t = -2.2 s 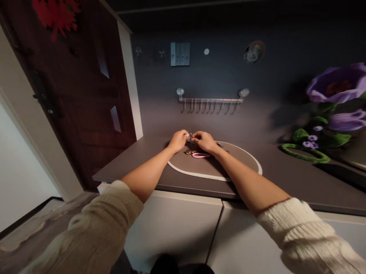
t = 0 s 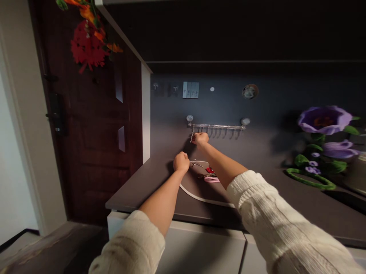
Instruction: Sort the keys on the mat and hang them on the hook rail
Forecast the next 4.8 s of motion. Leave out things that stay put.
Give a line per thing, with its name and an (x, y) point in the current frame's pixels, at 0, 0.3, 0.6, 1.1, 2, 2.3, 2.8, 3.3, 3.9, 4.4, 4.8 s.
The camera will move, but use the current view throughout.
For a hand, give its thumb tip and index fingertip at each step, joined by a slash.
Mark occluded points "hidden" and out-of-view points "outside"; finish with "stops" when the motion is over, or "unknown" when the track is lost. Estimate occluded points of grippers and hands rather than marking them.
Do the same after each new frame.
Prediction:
bunch of silver keys: (195, 164) (195, 164) (195, 164) (195, 164) (195, 164) (193, 165) (194, 160) (195, 159) (197, 160) (203, 161) (201, 162)
left hand: (186, 154)/(187, 158) (185, 155)/(187, 158) (186, 155)/(188, 158) (194, 164)/(193, 163) (190, 163)/(189, 165) (188, 158)/(188, 161) (186, 154)/(189, 157) (186, 153)/(190, 155) (185, 151)/(189, 153) (194, 158)/(196, 159) (198, 155)/(198, 156)
right hand: (194, 133)/(193, 133) (195, 136)/(194, 136) (196, 139)/(196, 140) (201, 160)/(200, 160) (201, 168)/(200, 167) (202, 168)/(199, 167) (200, 165)/(198, 164) (198, 160)/(196, 159) (199, 156)/(197, 157) (200, 153)/(201, 154) (199, 154)/(200, 154)

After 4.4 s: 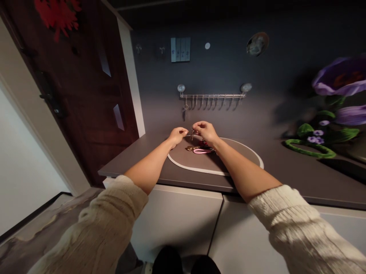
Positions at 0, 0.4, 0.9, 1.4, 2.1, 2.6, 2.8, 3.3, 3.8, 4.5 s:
bunch of silver keys: (193, 133) (191, 134) (191, 130) (192, 127) (192, 108) (191, 111) stops
left hand: (187, 131)/(189, 132) (191, 128)/(191, 129) (189, 126)/(190, 126) (186, 125)/(187, 127) (186, 131)/(189, 132) (186, 131)/(188, 132) (185, 131)/(187, 131) (187, 130)/(189, 131) (194, 136)/(195, 137) (197, 147)/(196, 149)
right hand: (192, 126)/(194, 127) (191, 127)/(193, 127) (191, 126)/(193, 127) (194, 122)/(195, 125) (196, 105)/(195, 105) (193, 107)/(193, 107) (194, 109)/(194, 109) (197, 115)/(199, 114) (204, 124)/(204, 124) (208, 133)/(207, 134)

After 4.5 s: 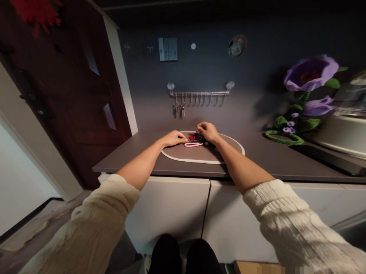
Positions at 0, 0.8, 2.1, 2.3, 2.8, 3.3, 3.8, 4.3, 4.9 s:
keys with brown strap: (182, 143) (184, 134) (183, 125) (185, 125) (187, 131) (187, 132) (186, 130) (188, 128) (186, 111)
left hand: (188, 141)/(187, 143) (181, 130)/(182, 132) (173, 120)/(174, 119) (174, 122)/(175, 120) (183, 130)/(186, 127) (188, 125)/(188, 127) (187, 122)/(186, 124) (183, 121)/(184, 128) (181, 128)/(181, 133)
right hand: (198, 128)/(196, 128) (195, 132)/(194, 133) (189, 128)/(189, 129) (192, 124)/(193, 126) (196, 121)/(194, 124) (191, 122)/(190, 123) (190, 124)/(190, 126) (193, 118)/(194, 121) (189, 100)/(191, 102)

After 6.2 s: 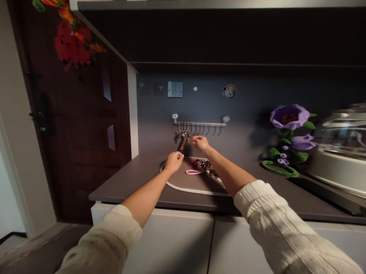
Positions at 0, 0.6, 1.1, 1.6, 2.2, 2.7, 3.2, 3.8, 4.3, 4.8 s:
keys with pink loop strap: (194, 172) (194, 172) (195, 172) (192, 167) (191, 162) (192, 160) (191, 159) (197, 166) (193, 166) (192, 162)
left hand: (182, 155)/(183, 158) (194, 169)/(194, 169) (191, 168)/(190, 172) (184, 161)/(186, 164) (183, 156)/(185, 157) (183, 155)/(184, 156) (182, 154)/(183, 158) (193, 155)/(190, 153) (193, 157)/(193, 159) (189, 153)/(190, 155)
right hand: (193, 139)/(193, 139) (204, 154)/(203, 153) (205, 156)/(205, 156) (201, 158)/(201, 159) (197, 162)/(196, 162) (199, 158)/(197, 159) (198, 156)/(198, 158) (199, 154)/(197, 156) (199, 154)/(196, 157) (195, 156)/(196, 156)

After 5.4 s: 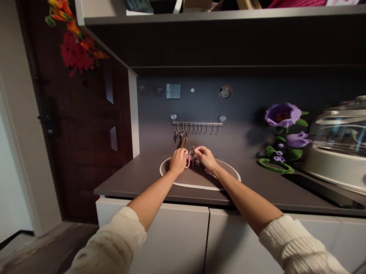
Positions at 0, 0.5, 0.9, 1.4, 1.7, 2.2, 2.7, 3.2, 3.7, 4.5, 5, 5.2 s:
keys with pink loop strap: (191, 158) (190, 142) (187, 138) stops
left hand: (186, 152)/(188, 152) (184, 153)/(186, 156) (183, 154)/(185, 156) (183, 154)/(184, 157) (183, 155)/(184, 157) (183, 155)/(184, 157) (185, 154)/(186, 155) (190, 157)/(191, 158) (194, 158)/(194, 158) (193, 155)/(193, 156) (195, 151)/(196, 152) (197, 150)/(197, 151)
right hand: (194, 150)/(196, 152) (196, 133)/(197, 135) (193, 128)/(191, 130) (194, 132)/(192, 133) (194, 133)/(192, 133) (195, 136)/(195, 135) (200, 147)/(199, 146) (201, 154)/(199, 154) (201, 156)/(198, 157) (201, 157)/(199, 157) (201, 154)/(199, 154) (201, 152)/(199, 153)

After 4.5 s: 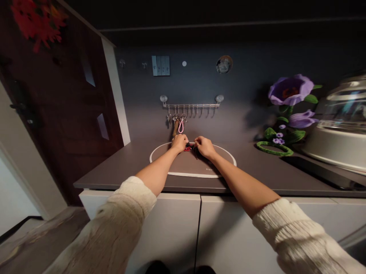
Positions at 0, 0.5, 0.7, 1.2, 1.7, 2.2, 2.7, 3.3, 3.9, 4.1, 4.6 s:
small dark keys on a ring: (192, 144) (192, 141) (192, 139) (193, 138) (194, 133) (191, 118) (189, 117) (189, 119) stops
left hand: (187, 141)/(188, 142) (190, 136)/(191, 137) (191, 135)/(191, 136) (192, 133)/(193, 134) (189, 128)/(190, 131) (182, 129)/(184, 132) (181, 130)/(184, 132) (181, 131)/(184, 133) (184, 132)/(186, 135) (188, 135)/(190, 136) (195, 144)/(197, 145)
right hand: (196, 142)/(194, 142) (196, 139)/(193, 139) (195, 137)/(193, 138) (194, 135)/(195, 137) (195, 129)/(196, 131) (192, 113)/(193, 115) (191, 112)/(190, 113) (192, 116)/(191, 116) (192, 119)/(193, 120) (194, 123)/(196, 124) (206, 146)/(208, 148)

